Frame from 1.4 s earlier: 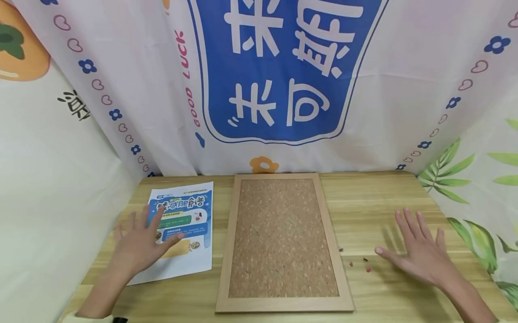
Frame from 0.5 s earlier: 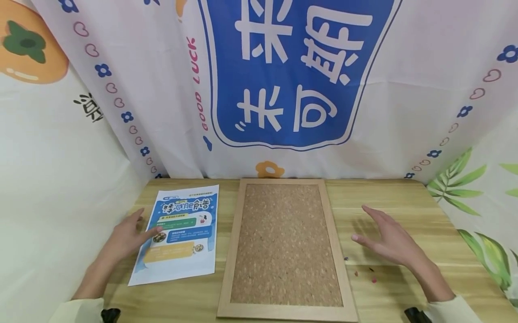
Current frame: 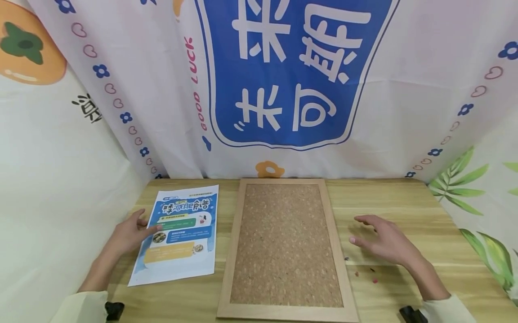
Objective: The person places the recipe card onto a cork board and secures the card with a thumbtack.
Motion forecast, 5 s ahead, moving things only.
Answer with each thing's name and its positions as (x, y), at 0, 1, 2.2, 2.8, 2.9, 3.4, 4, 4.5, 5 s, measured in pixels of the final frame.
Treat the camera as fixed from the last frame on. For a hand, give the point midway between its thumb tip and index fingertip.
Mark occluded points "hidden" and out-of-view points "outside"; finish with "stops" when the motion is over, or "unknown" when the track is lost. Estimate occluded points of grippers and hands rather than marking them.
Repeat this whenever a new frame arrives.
blue and white recipe card: (180, 232) (182, 232) (175, 215) (181, 207) (184, 206) (208, 205) (232, 211) (249, 218) (263, 226)
left hand: (144, 216) (146, 219) (135, 203) (139, 193) (141, 191) (165, 190) (192, 196) (210, 201) (226, 207)
right hand: (344, 227) (344, 231) (344, 234) (343, 235) (344, 235) (348, 242) (360, 261) (362, 267) (363, 269)

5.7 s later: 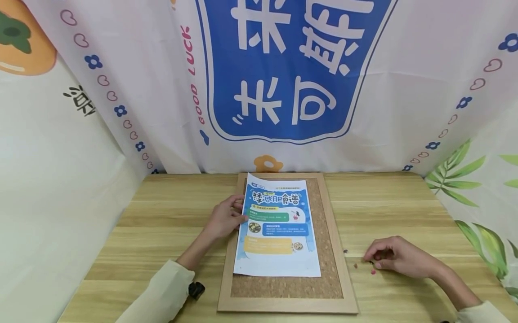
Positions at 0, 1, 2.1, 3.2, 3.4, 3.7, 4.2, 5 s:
black thumbtack: (372, 261) (363, 255) (339, 235) (303, 205) (299, 203) (293, 198) (289, 195) (278, 185)
right hand: (362, 262) (355, 254) (331, 233) (297, 203) (291, 200) (286, 197) (282, 193) (270, 184)

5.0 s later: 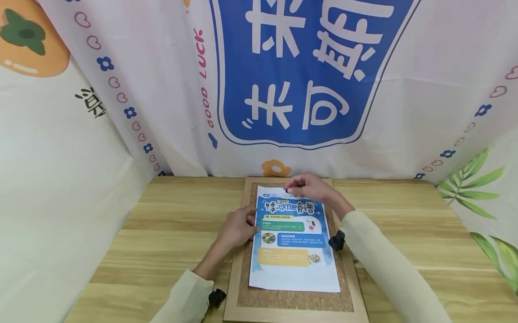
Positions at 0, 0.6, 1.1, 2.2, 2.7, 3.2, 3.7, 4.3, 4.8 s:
black thumbtack: (287, 190) (271, 188) (265, 188) stops
right hand: (279, 189) (264, 187) (259, 188) stops

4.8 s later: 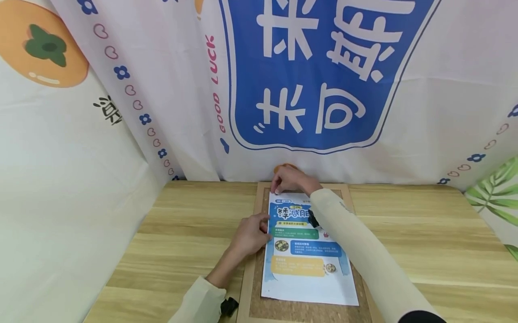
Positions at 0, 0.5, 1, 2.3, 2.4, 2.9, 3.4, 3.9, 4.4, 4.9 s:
right hand: (267, 192) (267, 192) (267, 193) (287, 190) (291, 192) (316, 205) (337, 219) (354, 236) (368, 257) (378, 279)

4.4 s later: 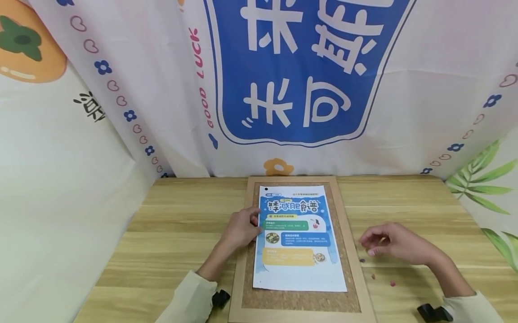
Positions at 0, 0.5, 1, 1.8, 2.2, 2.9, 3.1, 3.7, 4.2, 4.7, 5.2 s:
pinkish red thumbtack: (373, 276) (373, 276) (373, 276) (373, 277) (372, 276) (369, 252) (362, 240) (335, 200) (324, 191) (319, 188) (315, 189)
right hand: (355, 247) (365, 267) (366, 273) (366, 277) (366, 274) (358, 249) (352, 237) (328, 197) (316, 190) (310, 188) (308, 189)

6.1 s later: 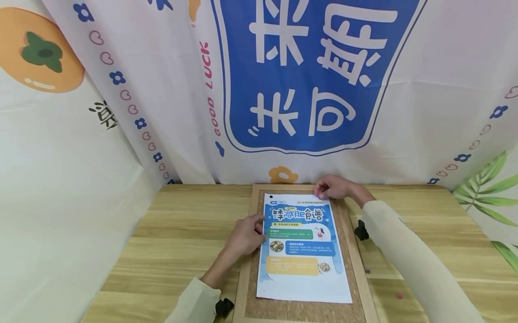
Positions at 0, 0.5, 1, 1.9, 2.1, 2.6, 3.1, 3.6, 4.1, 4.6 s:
right hand: (310, 196) (313, 196) (311, 196) (309, 195) (309, 196) (311, 195) (315, 193) (323, 200) (333, 208) (343, 216)

